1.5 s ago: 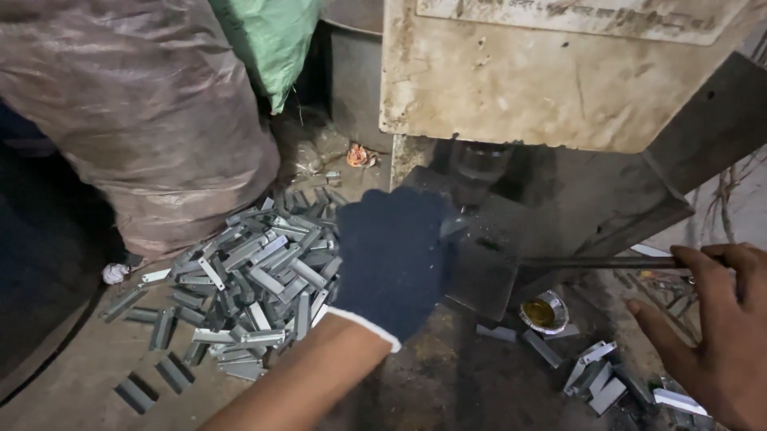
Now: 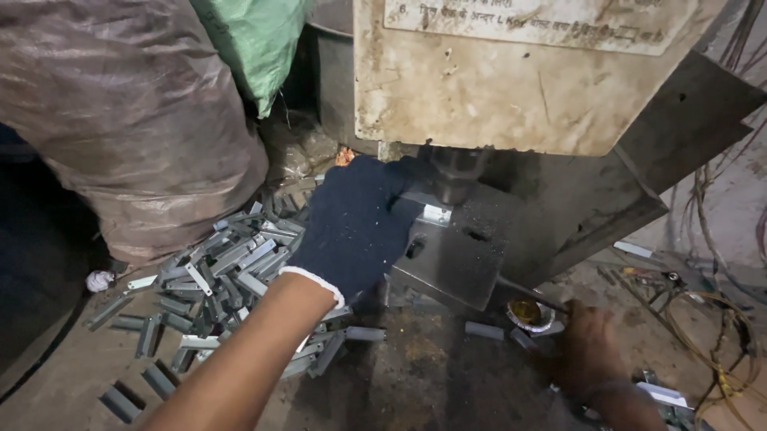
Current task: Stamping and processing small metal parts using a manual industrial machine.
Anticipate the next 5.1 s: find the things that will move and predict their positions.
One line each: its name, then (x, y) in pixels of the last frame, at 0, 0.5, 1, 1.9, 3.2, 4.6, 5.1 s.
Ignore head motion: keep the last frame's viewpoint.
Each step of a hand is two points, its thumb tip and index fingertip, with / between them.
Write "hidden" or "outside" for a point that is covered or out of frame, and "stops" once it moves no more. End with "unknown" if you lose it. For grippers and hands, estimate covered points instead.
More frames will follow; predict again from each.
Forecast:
long dark metal machine lever: (549, 304) (610, 284) (642, 249) (626, 248) (601, 285) (554, 309) (640, 249)
small grey metal angle bracket: (424, 208) (423, 210) (429, 228) (422, 235) (432, 227) (434, 215) (433, 223)
left hand: (411, 200)/(418, 176) (413, 212)/(413, 183) (416, 243)/(418, 226) (419, 251)/(420, 214) (419, 237)/(421, 212) (430, 228)/(415, 215) (431, 232)/(426, 218)
right hand: (534, 351)/(571, 302) (608, 328)/(633, 293) (605, 318)/(635, 272) (641, 310)/(668, 256) (600, 333)/(647, 275) (543, 361)/(572, 310) unknown

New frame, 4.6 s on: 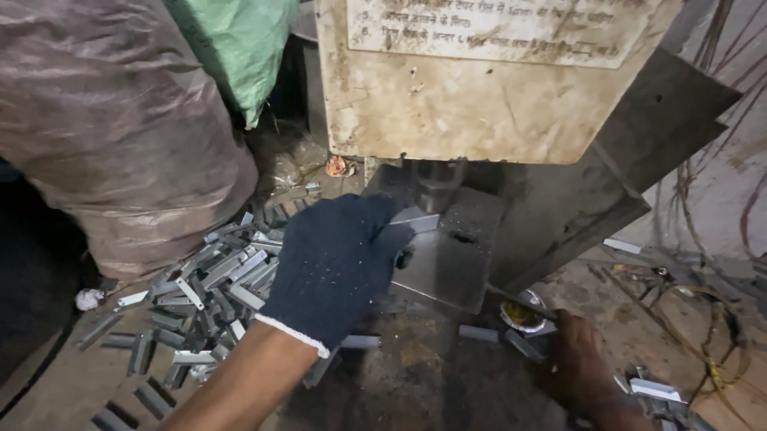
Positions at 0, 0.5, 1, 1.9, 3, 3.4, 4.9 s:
long dark metal machine lever: (537, 310) (606, 250) (606, 250) (606, 250) (578, 285) (561, 295) (605, 244)
small grey metal angle bracket: (411, 221) (410, 230) (411, 237) (400, 260) (408, 223) (403, 218) (392, 236)
left hand: (407, 235)/(393, 222) (408, 239)/(405, 225) (398, 256)/(398, 231) (408, 271)/(408, 255) (403, 228)/(401, 203) (398, 222)/(400, 202) (384, 260)/(370, 200)

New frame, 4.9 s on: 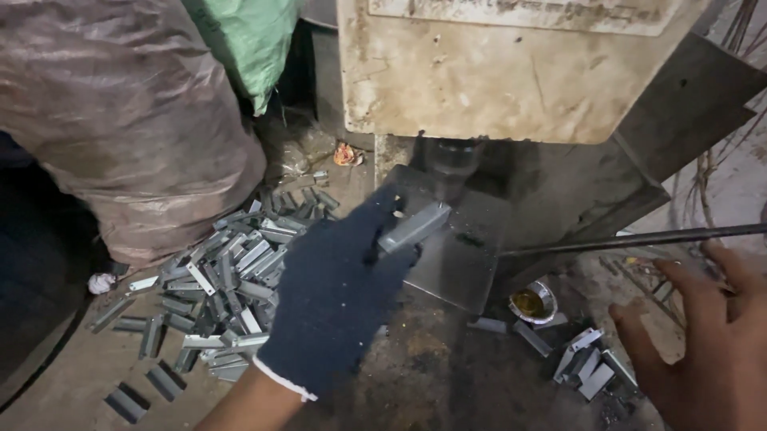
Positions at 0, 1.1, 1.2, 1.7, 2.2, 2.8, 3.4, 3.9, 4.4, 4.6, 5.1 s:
long dark metal machine lever: (635, 241) (600, 277) (601, 277) (582, 286) (551, 300) (635, 239) (635, 239) (636, 243) (602, 278) (601, 280) (568, 295)
small grey metal angle bracket: (415, 227) (421, 228) (419, 223) (415, 204) (417, 198) (403, 205) (407, 219) (429, 224) (426, 211) stops
left hand: (406, 252)/(392, 189) (408, 247)/(400, 231) (405, 238)/(398, 225) (391, 197)/(387, 177) (390, 188)/(387, 167) (388, 210)/(384, 196) (399, 233)/(388, 213) (437, 234)/(430, 214) (421, 217)/(414, 192) (416, 214)/(413, 173) (411, 204)/(409, 173)
right hand: (626, 317)/(670, 266) (605, 332)/(654, 272) (596, 331)/(654, 267) (573, 353)/(612, 297) (545, 368)/(583, 303) (646, 301)/(703, 262) (602, 341)/(628, 295) (653, 299)/(695, 257) (599, 329)/(650, 269) (589, 327)/(635, 266) (557, 353)/(598, 284)

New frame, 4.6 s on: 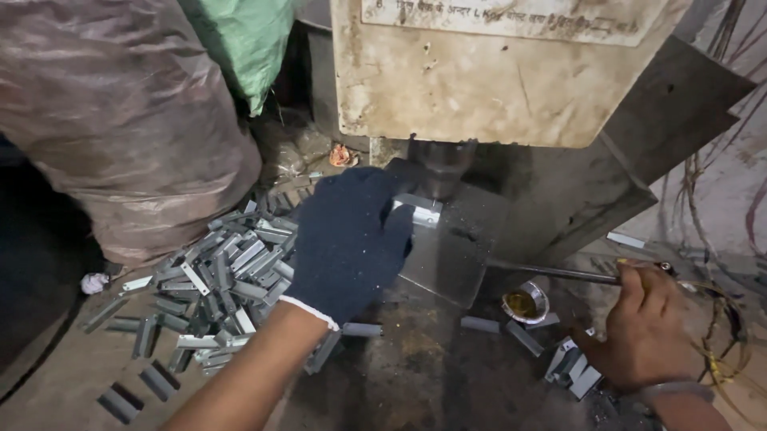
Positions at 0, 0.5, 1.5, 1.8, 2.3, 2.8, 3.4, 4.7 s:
long dark metal machine lever: (587, 277) (556, 292) (611, 242) (617, 242) (617, 242) (617, 242) (617, 242) (580, 274)
small grey metal angle bracket: (415, 210) (416, 208) (402, 219) (404, 219) (410, 210) (429, 228) (420, 206) (429, 208)
left hand: (405, 213)/(402, 173) (400, 204)/(399, 174) (405, 234)/(401, 215) (404, 224)/(388, 204) (394, 223)/(404, 189) (408, 245)/(405, 202) (415, 233)/(394, 220) (410, 211)/(412, 193)
right hand: (576, 323)/(620, 263) (547, 350)/(586, 281) (625, 289)/(661, 238) (607, 320)/(635, 272) (588, 339)/(612, 300) (598, 373)/(598, 321) (571, 266)/(585, 211) (561, 348)/(602, 263)

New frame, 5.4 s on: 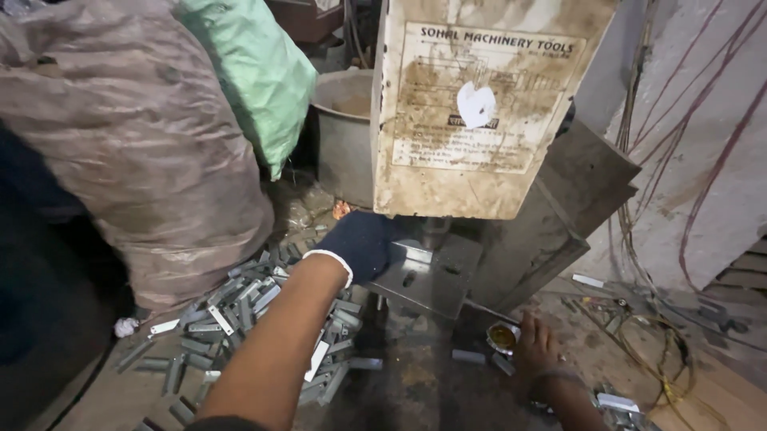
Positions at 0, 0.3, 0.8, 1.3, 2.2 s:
long dark metal machine lever: (506, 318) (521, 312) (541, 273) (526, 293) (510, 322)
left hand: (387, 247)/(405, 233) (389, 255)/(399, 239) (397, 268)/(394, 253) (393, 254)/(390, 243) (395, 253)/(376, 244)
right hand: (500, 376)/(528, 315) (538, 349)/(550, 302) (555, 320)/(554, 269) (550, 337)/(548, 284) (507, 366)/(518, 322)

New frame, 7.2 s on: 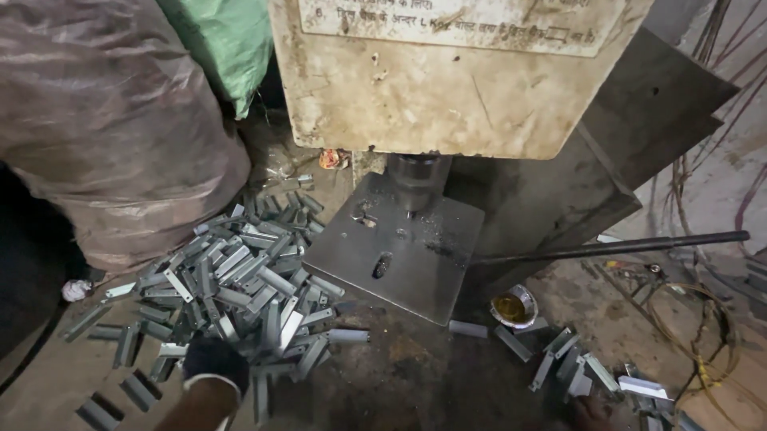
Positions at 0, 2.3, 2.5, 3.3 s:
right hand: (563, 410)/(563, 390) (589, 382)/(592, 370) (561, 377)/(566, 357) (547, 261)/(574, 238)

